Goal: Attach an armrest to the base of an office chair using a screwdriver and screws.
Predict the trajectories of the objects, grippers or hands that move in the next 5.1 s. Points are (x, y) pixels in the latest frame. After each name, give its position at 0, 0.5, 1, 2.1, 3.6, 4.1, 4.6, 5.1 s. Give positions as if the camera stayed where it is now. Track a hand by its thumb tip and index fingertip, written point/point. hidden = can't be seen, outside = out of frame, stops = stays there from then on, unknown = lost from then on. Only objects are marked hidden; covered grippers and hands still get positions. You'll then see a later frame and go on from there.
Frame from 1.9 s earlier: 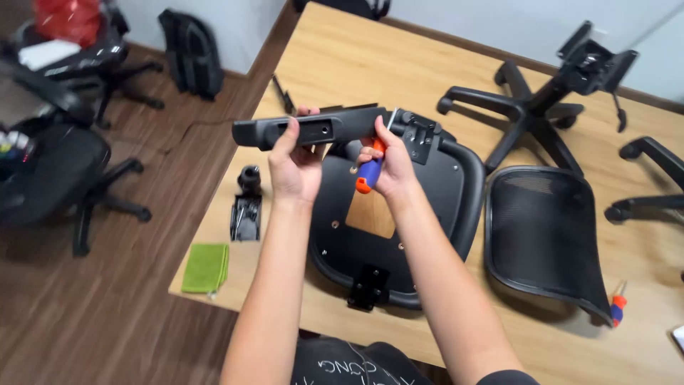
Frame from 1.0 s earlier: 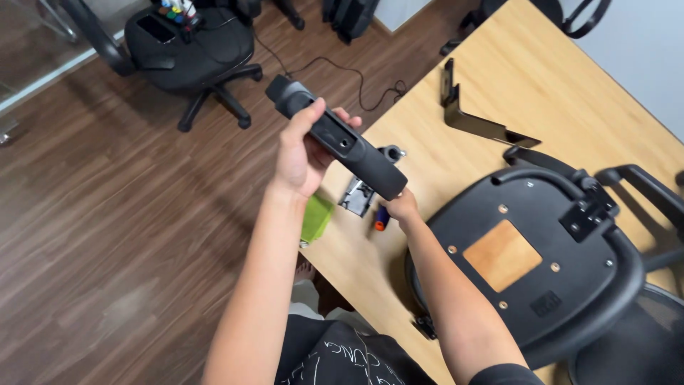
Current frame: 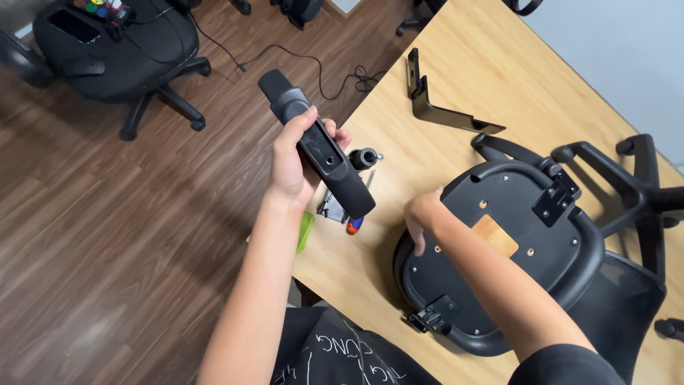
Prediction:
black plastic loop armrest: (320, 147) (388, 181) (474, 218) (547, 173) (468, 146) (474, 152) (485, 148) (486, 147)
black office chair seat: (498, 251) (524, 260) (548, 272) (561, 280) (527, 244) (563, 255) (569, 247) (569, 247)
left hand: (308, 109)/(320, 123) (375, 140)/(384, 151) (467, 184)/(474, 191) (533, 217)/(524, 206) (447, 198)/(456, 184) (443, 214)/(460, 183) (444, 208)/(451, 190) (423, 206)/(428, 186)
right hand: (422, 255)/(418, 226) (501, 251)/(470, 221) (590, 273)/(572, 229) (601, 268)/(623, 238) (580, 231)/(603, 209) (520, 208)/(532, 183) (462, 209)/(456, 188) (457, 212)/(449, 185)

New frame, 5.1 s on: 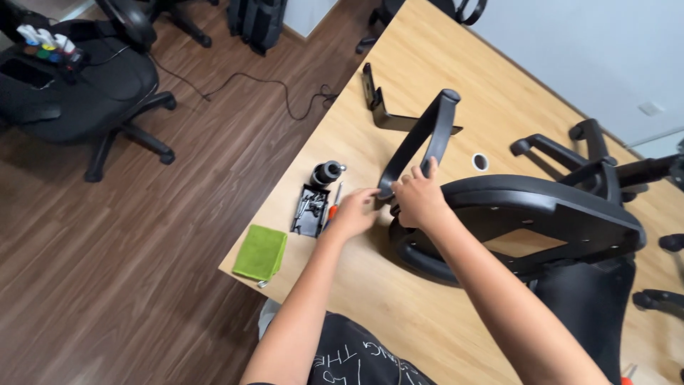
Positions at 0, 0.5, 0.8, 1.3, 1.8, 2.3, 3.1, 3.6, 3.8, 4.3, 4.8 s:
small dark screw: hidden hidden hidden hidden hidden (318, 198) (371, 181) (401, 199) (404, 198) (395, 186) (385, 185)
left hand: (378, 212)/(379, 191) (298, 232)/(306, 219) (305, 221)/(304, 213) (312, 214)/(308, 197) (314, 203)/(309, 198) (318, 196)/(315, 192) (374, 183)/(379, 172) (396, 196)/(397, 168) (403, 194)/(404, 169) (398, 187)/(395, 175) (389, 191)/(387, 176)
right hand: (409, 212)/(398, 187) (404, 207)/(399, 189) (398, 203)/(401, 184) (401, 202)/(408, 190) (402, 201)/(410, 192) (403, 202)/(410, 191) (402, 200)/(402, 184) (423, 209)/(411, 185) (427, 214)/(408, 181) (426, 215)/(409, 185) (418, 208)/(412, 187)

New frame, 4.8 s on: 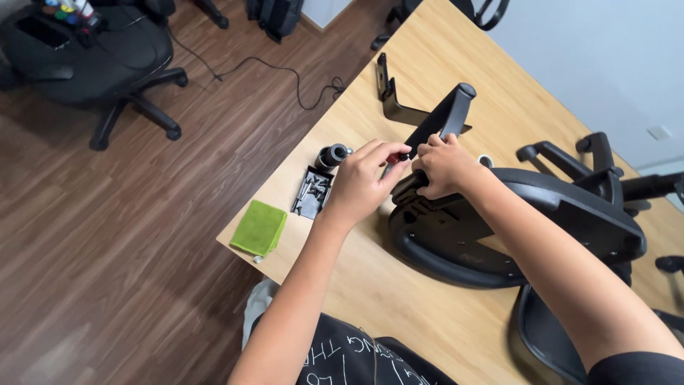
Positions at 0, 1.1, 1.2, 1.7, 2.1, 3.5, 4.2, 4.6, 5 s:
black plastic loop armrest: (440, 127) (443, 168) (433, 179) (437, 168) (431, 161) (440, 157) (439, 152) stops
black office chair seat: (513, 227) (523, 237) (525, 236) (526, 222) (529, 223) (536, 240) (542, 240) stops
small dark screw: (403, 156) (421, 211) (421, 209) (423, 216) (417, 204) (426, 209) (433, 207) stops
left hand: (407, 163)/(407, 147) (425, 215)/(414, 212) (424, 214)/(414, 210) (426, 217)/(418, 216) (418, 205)/(415, 203) (428, 214)/(420, 214) (436, 209)/(426, 210) stops
right hand: (425, 194)/(420, 174) (441, 189)/(429, 173) (441, 188)/(429, 176) (432, 180)/(430, 164) (425, 170)/(426, 171) (442, 191)/(434, 180) (450, 194)/(437, 178) stops

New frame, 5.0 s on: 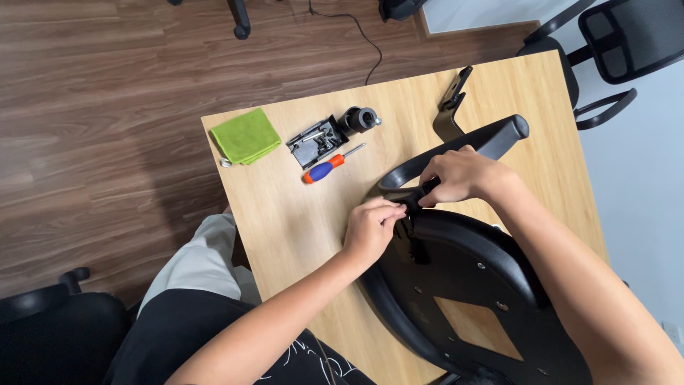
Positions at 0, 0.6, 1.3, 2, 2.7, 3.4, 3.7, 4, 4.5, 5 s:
black plastic loop armrest: (449, 160) (446, 161) (447, 161) (448, 158) (458, 161) (461, 162) stops
left hand: (399, 211)/(402, 208) (408, 210)/(404, 205) (408, 208)/(398, 214) (402, 211)/(405, 211) (409, 210)/(399, 214) (373, 194)/(373, 185) (333, 192)/(326, 181) (339, 188)/(332, 171) (338, 182)/(332, 174) (341, 183)/(338, 171)

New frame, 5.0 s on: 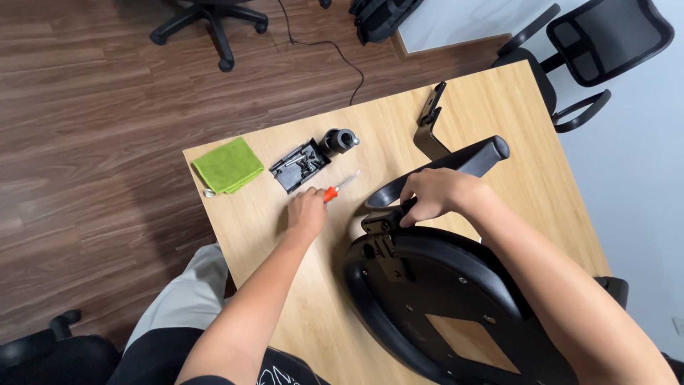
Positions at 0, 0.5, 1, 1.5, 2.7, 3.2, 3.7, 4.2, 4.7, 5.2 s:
blue and orange screwdriver: (328, 196) (315, 215) (319, 274) (333, 271) (346, 273) (342, 275) (343, 273) (341, 279) (343, 272) (341, 282)
left hand: (325, 207)/(321, 195) (320, 213)/(324, 205) (341, 263)/(342, 268) (350, 259)/(353, 262) (355, 255)/(362, 250) (363, 273)/(348, 272) (361, 266)/(353, 266) (363, 269)/(360, 264) (356, 269)/(343, 236) (364, 250)/(354, 271)

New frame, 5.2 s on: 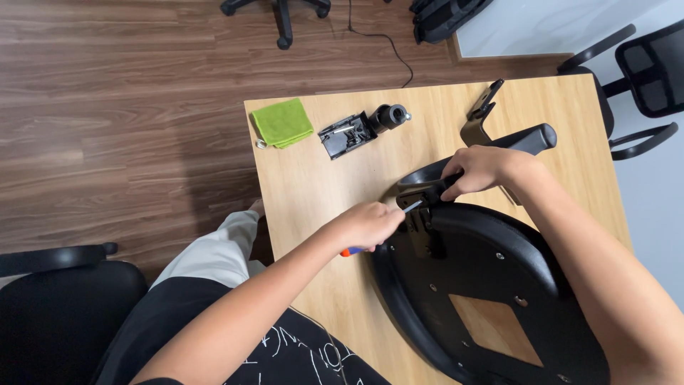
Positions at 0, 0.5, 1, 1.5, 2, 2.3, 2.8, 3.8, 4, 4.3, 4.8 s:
left hand: (398, 215)/(384, 235) (393, 238)/(382, 224) (396, 207)/(386, 227) (385, 235)/(377, 216) (387, 223)/(386, 231) (384, 236)/(375, 216) (399, 222)/(384, 224) (389, 228)/(392, 228) (385, 245)/(381, 218) (392, 244)/(376, 241) (389, 229)/(391, 232)

